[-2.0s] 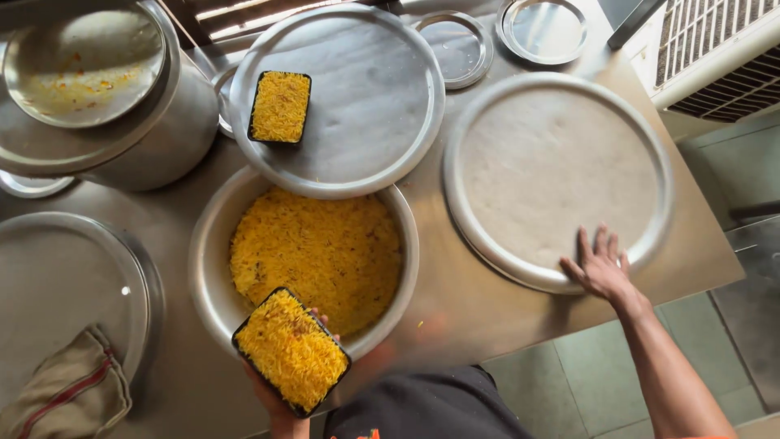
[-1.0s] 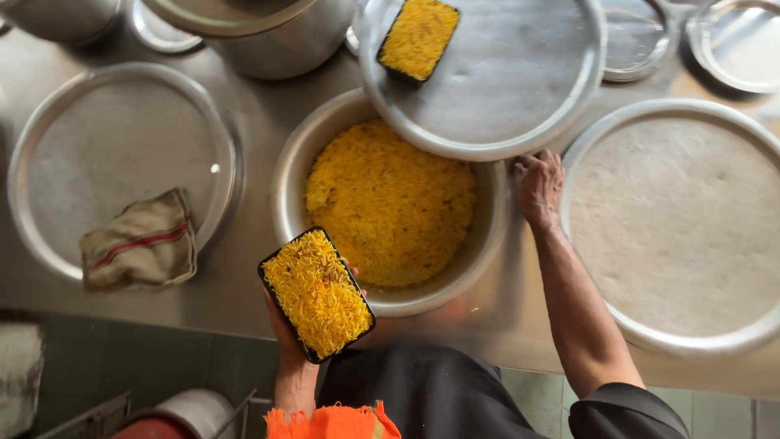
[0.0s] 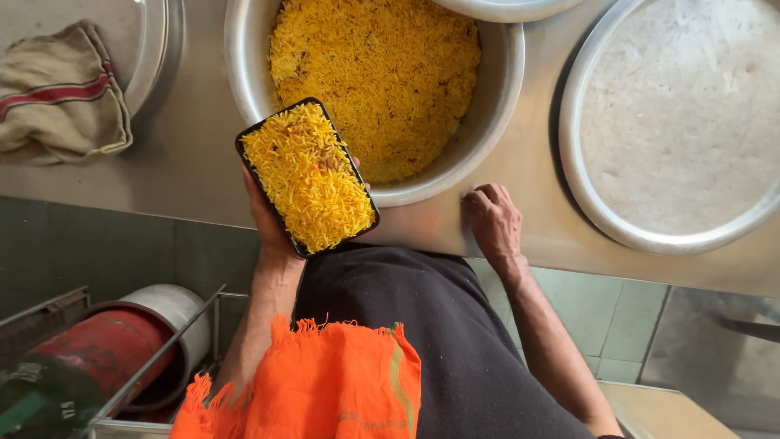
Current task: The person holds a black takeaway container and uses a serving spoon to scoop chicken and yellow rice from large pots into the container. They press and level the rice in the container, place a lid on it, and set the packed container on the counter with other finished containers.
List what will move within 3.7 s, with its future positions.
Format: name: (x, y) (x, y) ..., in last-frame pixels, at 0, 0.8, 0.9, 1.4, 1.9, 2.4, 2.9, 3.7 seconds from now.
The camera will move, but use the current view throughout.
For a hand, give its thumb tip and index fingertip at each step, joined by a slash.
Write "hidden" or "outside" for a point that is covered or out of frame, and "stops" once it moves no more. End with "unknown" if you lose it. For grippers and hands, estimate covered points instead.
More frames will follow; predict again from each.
black takeaway container of yellow rice with a brown spot: (307, 178) (220, 187) (209, 182) (193, 186) (163, 193) (160, 202) (383, 162) (447, 80)
large round aluminium pot lid: (506, 7) outside outside outside (342, 18) (321, 61) (382, 34) (382, 34)
left hand: (238, 161)/(306, 130) (152, 171)/(224, 133) (142, 170)/(208, 130) (127, 181)/(181, 140) (101, 197)/(147, 151) (91, 200)/(143, 154) (333, 127)/(380, 125) (328, 153)/(308, 121)
right hand: (471, 202)/(469, 200) outside outside outside (338, 164)/(320, 139) (307, 203)/(286, 170) (435, 159)/(409, 145) (542, 29)/(537, 14)

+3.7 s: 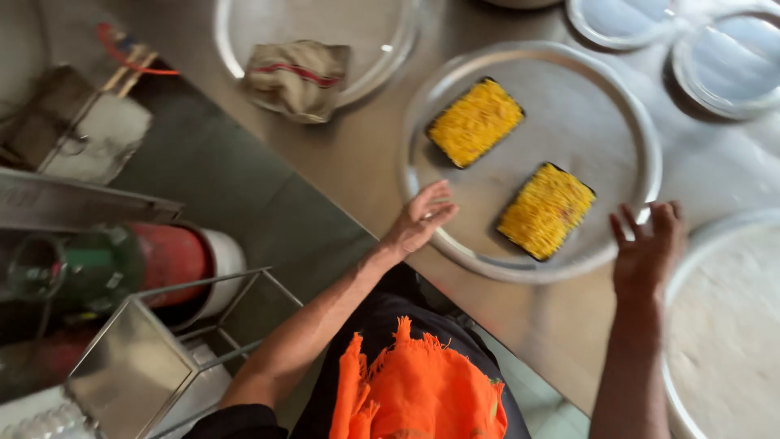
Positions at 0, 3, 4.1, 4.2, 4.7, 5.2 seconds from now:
black takeaway container of yellow rice: (475, 122) (475, 122) (475, 122) (475, 122) (509, 135) (500, 122)
clear plastic container lid: hidden hidden (515, 172) (522, 181) (510, 132) (501, 121)
left hand: (449, 206)/(442, 181) outside (451, 137)/(451, 149) (457, 95)/(461, 104) (507, 98)/(503, 116) (490, 110)/(484, 105)
right hand: (656, 211)/(656, 201) (452, 237)/(467, 220) (519, 154)/(547, 166) (535, 158)/(547, 177) (472, 119)/(533, 97) (498, 126)/(525, 107)

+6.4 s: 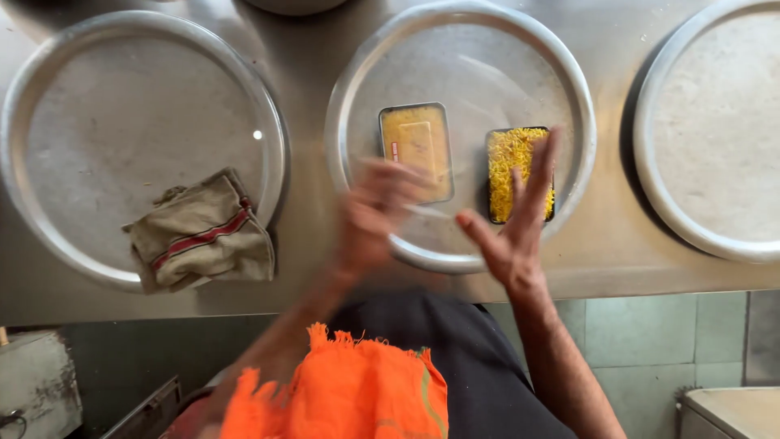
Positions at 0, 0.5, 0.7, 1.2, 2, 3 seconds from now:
black takeaway container of yellow rice with a brown spot: (519, 174) (519, 174) (526, 175) (527, 177) (518, 174) (453, 147)
clear plastic container lid: (420, 183) (551, 159) (522, 173) (523, 179) (518, 174) (453, 148)
left hand: (403, 197)/(407, 184) (504, 162)/(480, 152) (491, 149)/(477, 148) (545, 189)/(502, 145) (512, 225)/(507, 176) (434, 136)/(429, 113)
right hand: (459, 208)/(548, 132) (515, 159)/(566, 118) (496, 166)/(523, 125) (515, 183)/(529, 145) (530, 208)/(533, 182) (476, 147)/(472, 130)

